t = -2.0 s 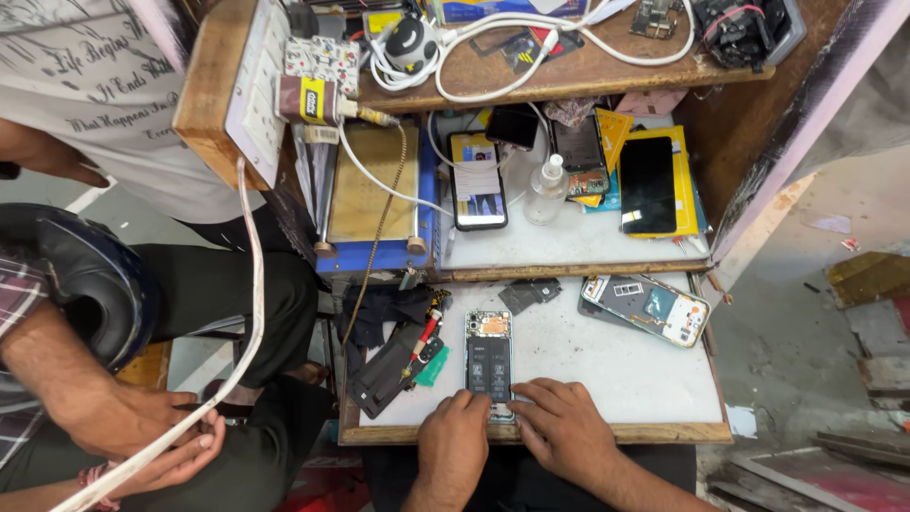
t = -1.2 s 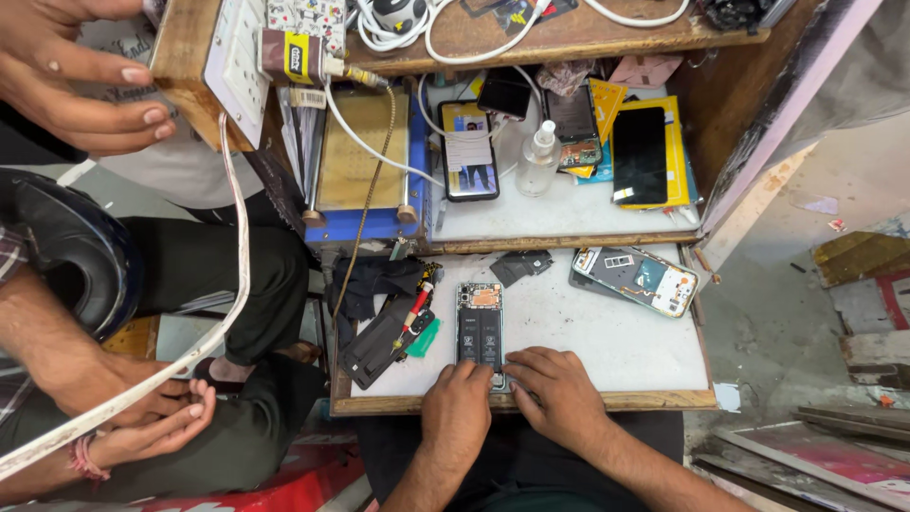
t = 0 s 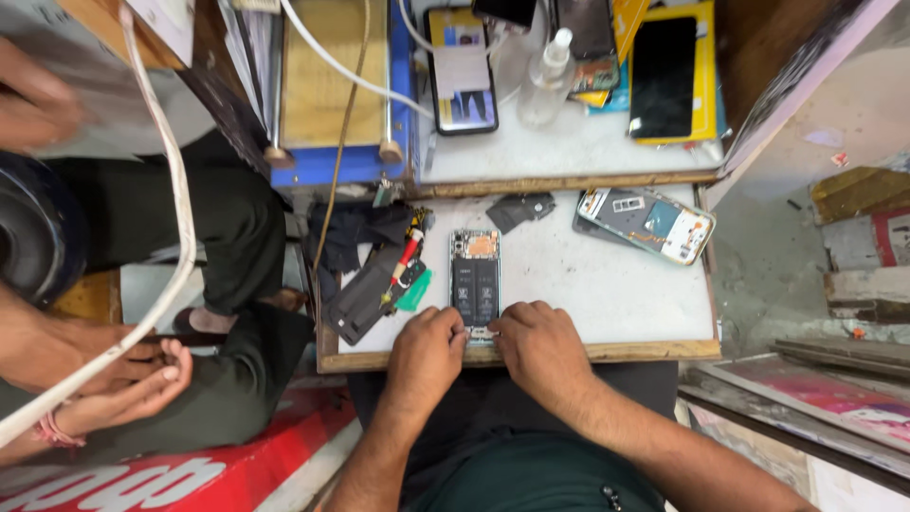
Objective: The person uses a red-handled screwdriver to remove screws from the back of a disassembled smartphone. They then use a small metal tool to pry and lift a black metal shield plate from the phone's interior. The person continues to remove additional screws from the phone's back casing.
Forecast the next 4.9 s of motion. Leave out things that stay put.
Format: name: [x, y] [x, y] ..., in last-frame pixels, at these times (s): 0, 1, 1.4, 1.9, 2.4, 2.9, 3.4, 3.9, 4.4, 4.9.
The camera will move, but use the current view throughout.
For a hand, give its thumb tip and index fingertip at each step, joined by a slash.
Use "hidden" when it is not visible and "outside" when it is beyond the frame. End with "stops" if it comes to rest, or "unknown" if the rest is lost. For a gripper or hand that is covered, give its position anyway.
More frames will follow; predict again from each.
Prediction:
red-handled screwdriver: [407, 257] [407, 257] [407, 257] [403, 251] [471, 288] [461, 275] [448, 291] [475, 299] stops
left hand: [466, 335]/[456, 332] [467, 340]/[450, 326] [389, 289]/[370, 262] [401, 279]/[387, 267] [494, 287]/[480, 270] [488, 288]/[430, 239] [476, 300]/[418, 260] [498, 311]/[452, 272] [494, 307]/[453, 268] [493, 304]/[445, 267]
right hand: [500, 342]/[493, 330] [507, 368]/[495, 345] [509, 361]/[499, 343] [584, 337]/[578, 296] [593, 285]/[592, 273] [580, 262]/[582, 260] [525, 295]/[534, 291] [502, 321]/[508, 307] stops

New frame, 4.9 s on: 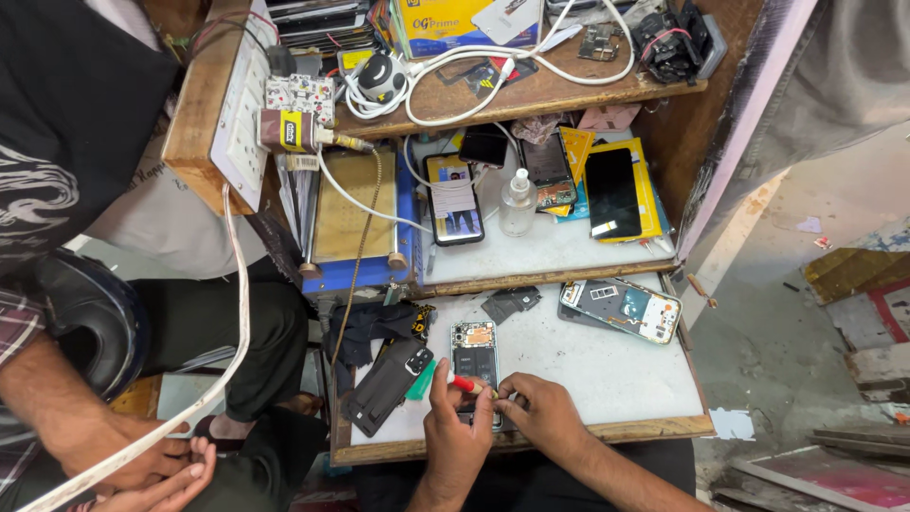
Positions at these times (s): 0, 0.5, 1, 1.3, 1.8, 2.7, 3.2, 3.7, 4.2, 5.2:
red-handled screwdriver: [466, 384] [470, 385] [486, 392] [444, 403] [452, 411] [462, 412] [446, 399] [416, 390] [426, 390] [430, 384]
left hand: [488, 392]/[444, 359] [491, 396]/[449, 363] [500, 398]/[475, 371] [462, 408]/[423, 389] [469, 415]/[433, 395] [476, 422]/[460, 405] [459, 411]/[431, 381] [436, 400]/[389, 371] [447, 397]/[401, 367] [452, 392]/[406, 364]
right hand: [495, 405]/[502, 394] [496, 405]/[501, 396] [505, 411]/[502, 378] [528, 408]/[525, 396] [515, 417]/[511, 406] [507, 406]/[507, 400] [561, 377]/[558, 365] [527, 409]/[522, 398] [510, 413]/[492, 406] [507, 393]/[507, 386]

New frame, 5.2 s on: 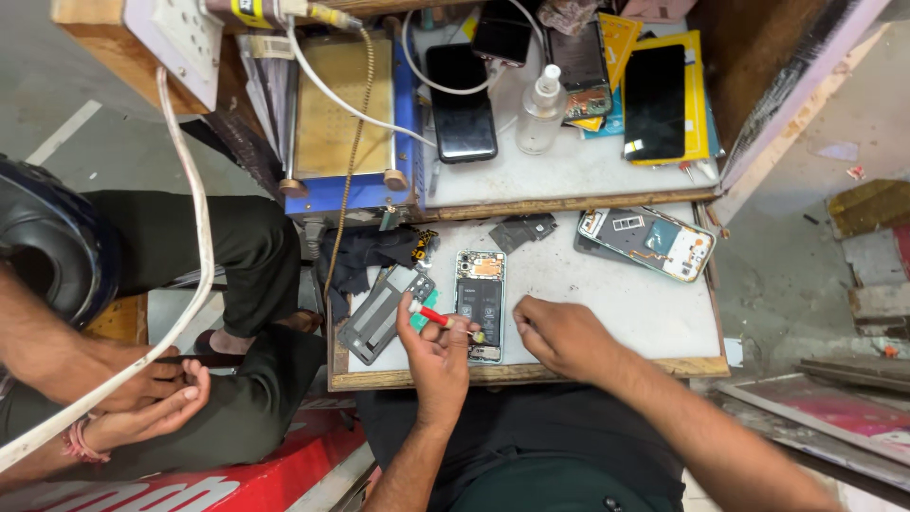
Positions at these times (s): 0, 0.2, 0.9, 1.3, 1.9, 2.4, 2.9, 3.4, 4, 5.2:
red-handled screwdriver: [438, 317] [447, 316] [481, 320] [486, 326] [495, 327] [434, 342] [334, 294] [349, 265] [352, 224] [368, 263]
left hand: [460, 325]/[411, 294] [470, 325]/[419, 290] [501, 326]/[464, 299] [509, 326]/[474, 311] [514, 325]/[490, 315] [460, 340]/[416, 324] [349, 295]/[346, 286] [374, 243]/[369, 245] [370, 216]/[349, 218] [381, 242]/[380, 239]

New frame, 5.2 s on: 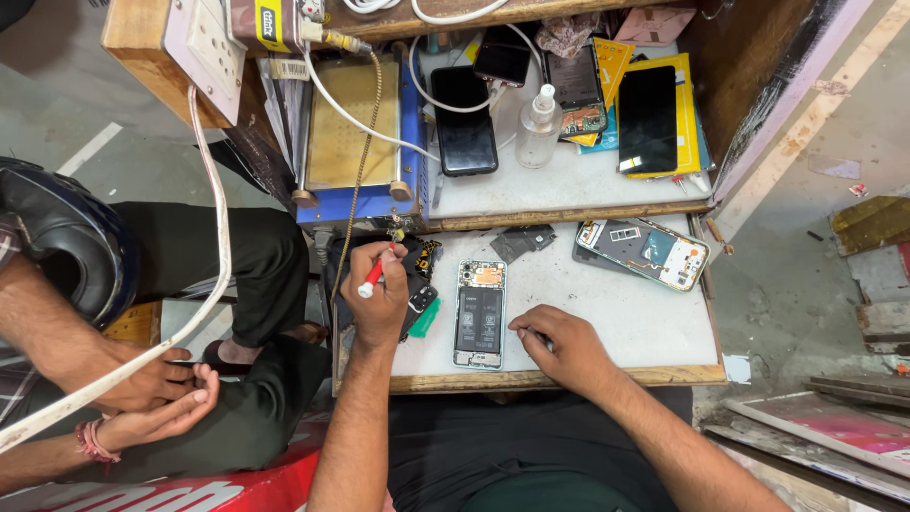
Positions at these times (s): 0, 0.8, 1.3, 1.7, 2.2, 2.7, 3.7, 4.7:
red-handled screwdriver: [375, 272] [372, 273] [370, 274] [372, 267] [370, 271] [379, 270] [336, 286] [361, 473]
gold braided charging cable: [347, 236] [347, 236] [347, 236] [347, 236] [347, 236] [347, 236] [324, 269] [372, 313]
left hand: [388, 251]/[387, 249] [384, 249]/[383, 244] [383, 245]/[384, 240] [384, 241]/[384, 238] [391, 241]/[384, 241] [396, 242]/[388, 240] [345, 280]/[328, 267] [393, 469]/[398, 463]
right hand: [524, 334]/[514, 328] [522, 331]/[514, 326] [522, 329]/[514, 324] [522, 328]/[514, 320] [522, 332]/[514, 325] [522, 332]/[514, 326] [518, 337]/[507, 329] [415, 457]/[397, 426]

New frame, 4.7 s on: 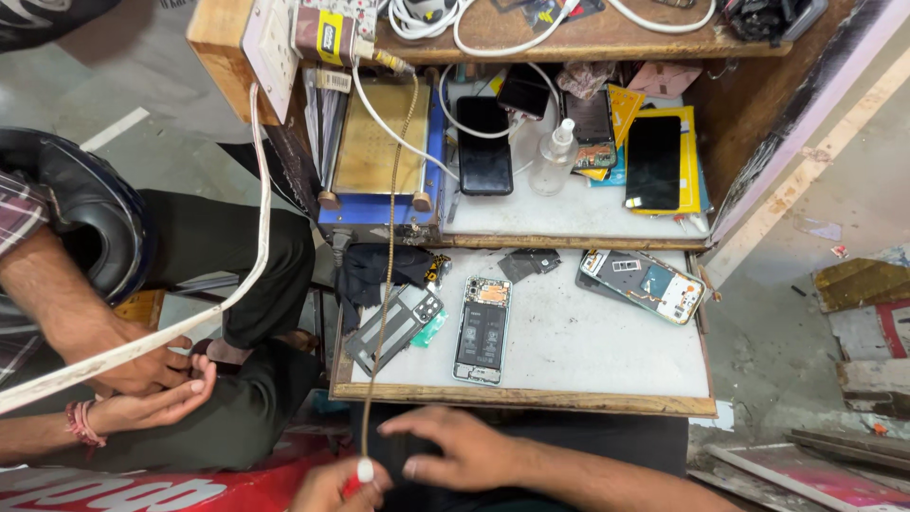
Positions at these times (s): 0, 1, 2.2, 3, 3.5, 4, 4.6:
red-handled screwdriver: [353, 484] [464, 458] [467, 438] [437, 372] [524, 277] [530, 313] [506, 326]
black shield plate: [529, 263] [529, 263] [529, 263] [529, 263] [537, 263] [541, 285] [554, 321]
gold braided charging cable: [384, 320] [344, 279] [341, 286] [342, 296] [343, 281] stops
left hand: [386, 482]/[391, 477] [482, 456]/[482, 424] [475, 417]/[463, 419] [449, 372]/[454, 355] [524, 288]/[510, 263] [517, 308]/[520, 305] [526, 323]/[526, 312]
right hand: [415, 467]/[401, 433] [498, 465]/[481, 450] [510, 311]/[497, 280] [502, 391]/[484, 381] unknown

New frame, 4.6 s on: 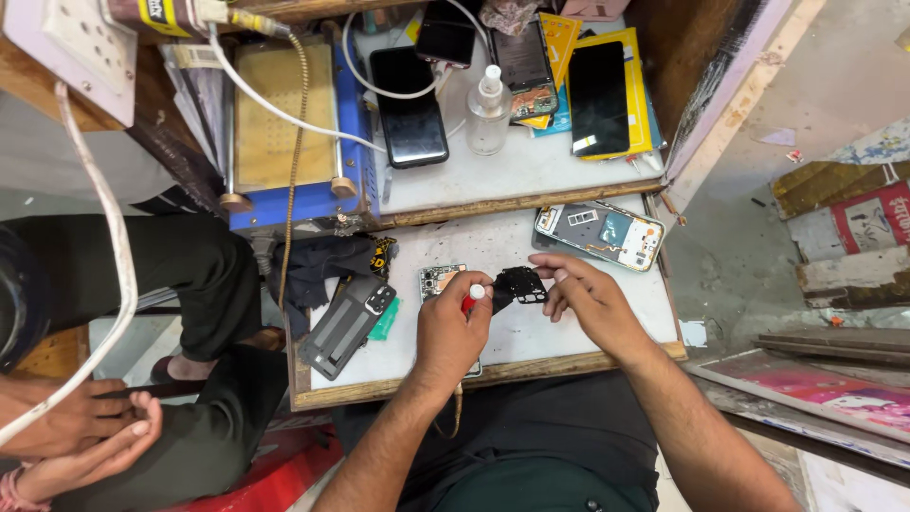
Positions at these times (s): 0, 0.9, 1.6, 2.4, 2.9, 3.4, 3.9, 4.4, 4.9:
red-handled screwdriver: [469, 302] [459, 288] [407, 345] [416, 287] [417, 288] [417, 305] [414, 303] [436, 308] [452, 309]
black shield plate: [519, 287] [499, 280] [446, 326] [443, 286] [442, 286] [441, 289] [437, 285] [443, 283] [448, 284]
left hand: [490, 294]/[488, 283] [497, 284]/[483, 251] [430, 350]/[421, 309] [428, 293]/[423, 263] [427, 291]/[423, 268] [417, 305]/[422, 278] [414, 304]/[404, 255] [434, 308]/[433, 262] [436, 312]/[438, 270]
right hand: [553, 281]/[534, 263] [535, 260]/[522, 239] [476, 324]/[465, 292] [474, 297]/[463, 278] [471, 303]/[460, 275] [458, 296]/[449, 269] [457, 294]/[450, 268] [456, 294]/[446, 264] [485, 295]/[474, 272]

